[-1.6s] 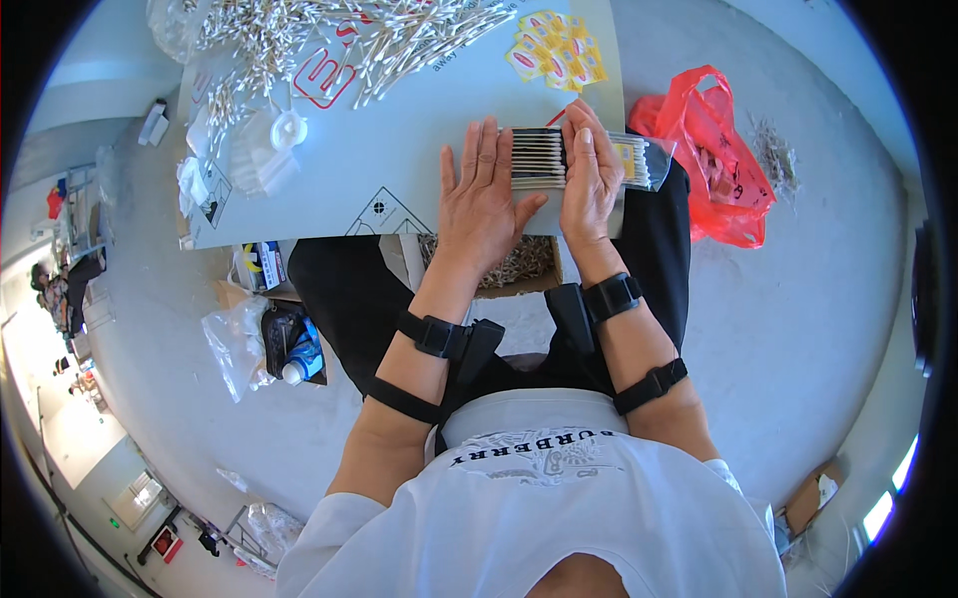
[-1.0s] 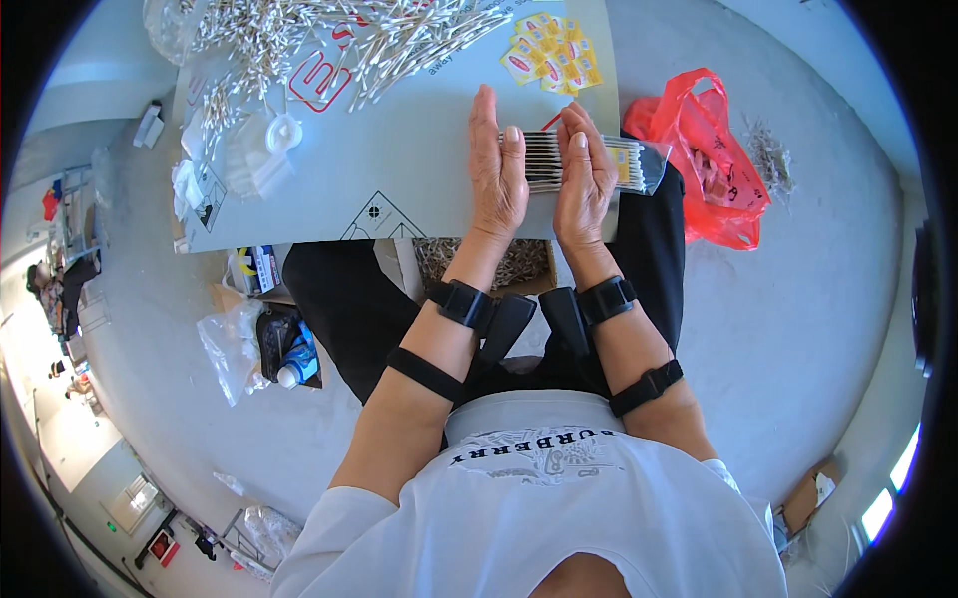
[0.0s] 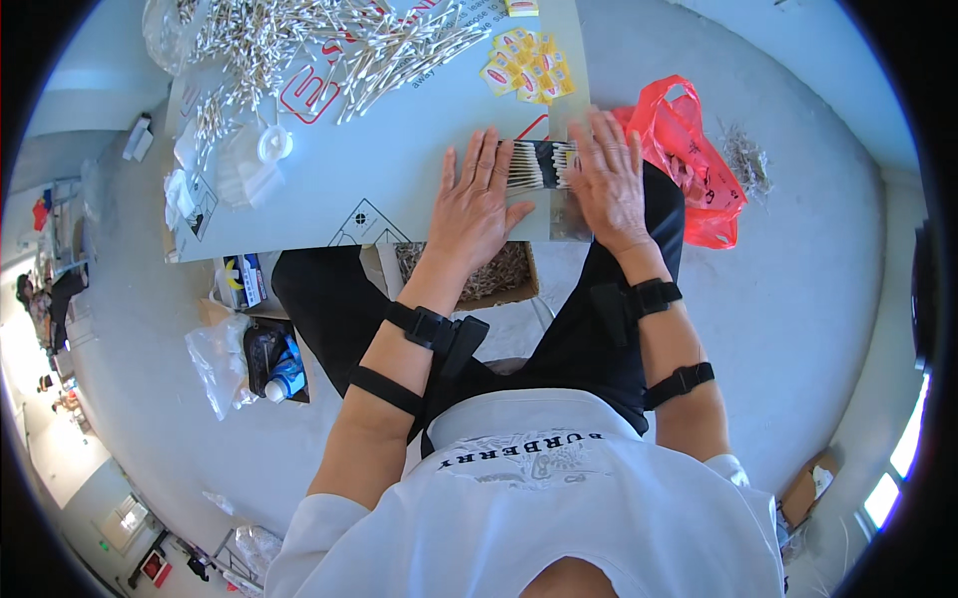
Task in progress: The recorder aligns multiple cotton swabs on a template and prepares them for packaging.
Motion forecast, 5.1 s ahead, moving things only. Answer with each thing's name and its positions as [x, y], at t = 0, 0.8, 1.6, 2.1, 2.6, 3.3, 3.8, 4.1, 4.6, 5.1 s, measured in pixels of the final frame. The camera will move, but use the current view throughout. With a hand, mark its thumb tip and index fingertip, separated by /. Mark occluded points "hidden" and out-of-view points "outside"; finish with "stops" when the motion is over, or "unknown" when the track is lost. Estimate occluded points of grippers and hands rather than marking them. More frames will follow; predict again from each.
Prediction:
bundle of aligned cotton swabs: [531, 164] [557, 164] [562, 165] [556, 165] [574, 166] [582, 166] stops
clear swab packet with yellow label: hidden hidden hidden [582, 168] [586, 168] [605, 168] stops
small bunch of cotton swabs: hidden hidden hidden hidden hidden hidden hidden [432, 122] [424, 131] [418, 151]
single cotton swab: hidden hidden hidden hidden hidden hidden hidden [441, 156] [437, 170] [433, 185]
left hand: [529, 203]/[508, 140] [559, 200]/[536, 138] [561, 191]/[547, 135] [534, 128]/[525, 99] [554, 121]/[555, 100] [430, 127]/[419, 108] [402, 134]/[402, 128] [415, 160]/[415, 145] [403, 147]/[399, 137] [392, 141]/[388, 134]

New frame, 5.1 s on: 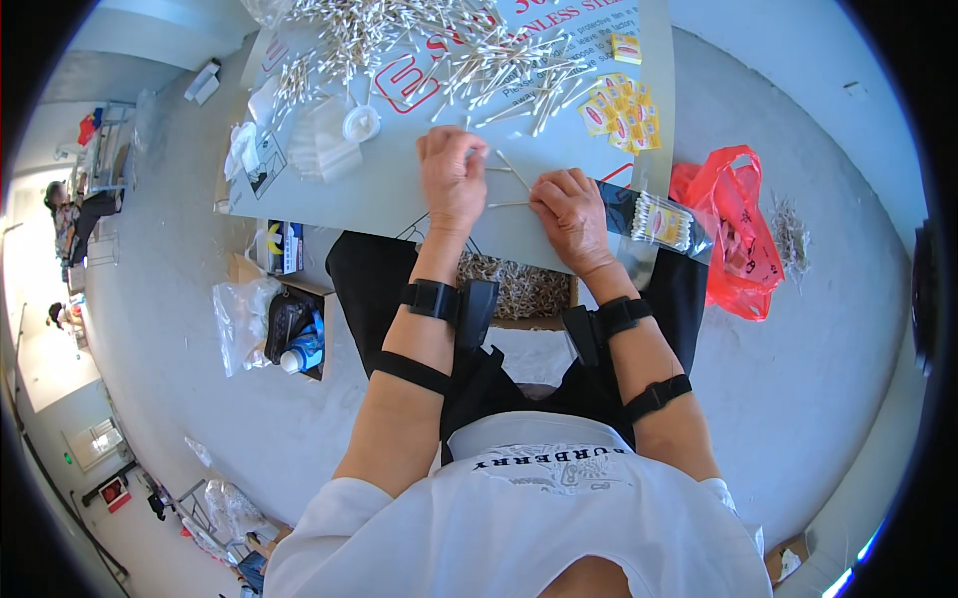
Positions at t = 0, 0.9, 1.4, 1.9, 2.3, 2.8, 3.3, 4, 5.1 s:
small bunch of cotton swabs: [506, 166] [506, 166] [502, 178] [542, 180] [542, 181] [546, 186] [552, 191] [547, 189] [548, 184]
single cotton swab: [509, 205] [513, 213] [515, 215] [538, 218] stops
left hand: [478, 153]/[477, 145] [460, 152]/[454, 152] [478, 185]/[476, 170] [519, 191]/[525, 173] [538, 211]/[525, 159] unknown
right hand: [535, 208]/[539, 198] [539, 213]/[544, 209] [542, 216]/[545, 212] [556, 217]/[567, 201] [567, 166]/[569, 159] [551, 176]/[551, 174] [579, 188]/[580, 165] [561, 203]/[575, 177] [560, 200]/[566, 171]

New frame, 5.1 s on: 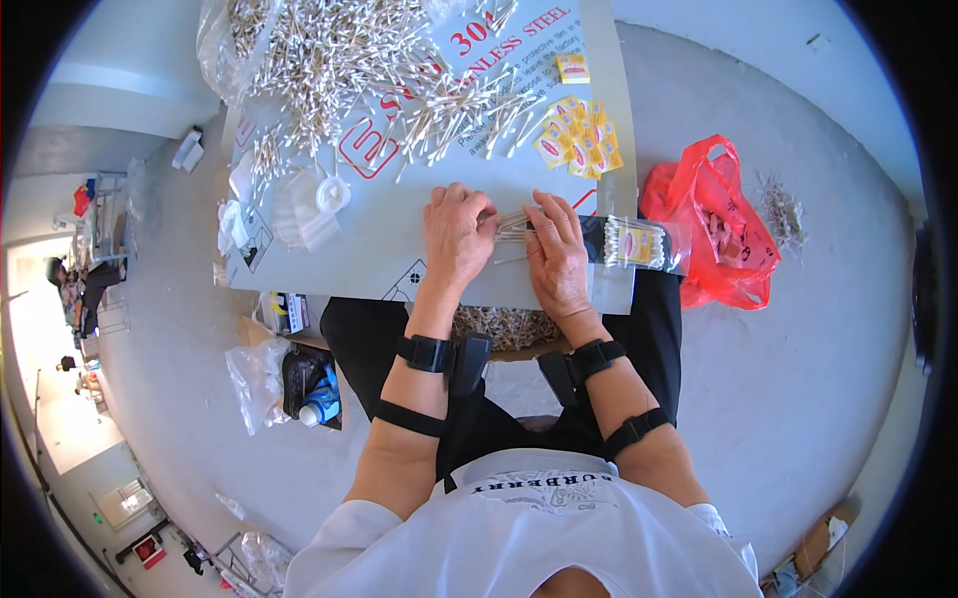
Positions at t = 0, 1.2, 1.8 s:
left hand: [486, 212]/[481, 205] [482, 176]/[480, 170] [493, 174]/[485, 171]

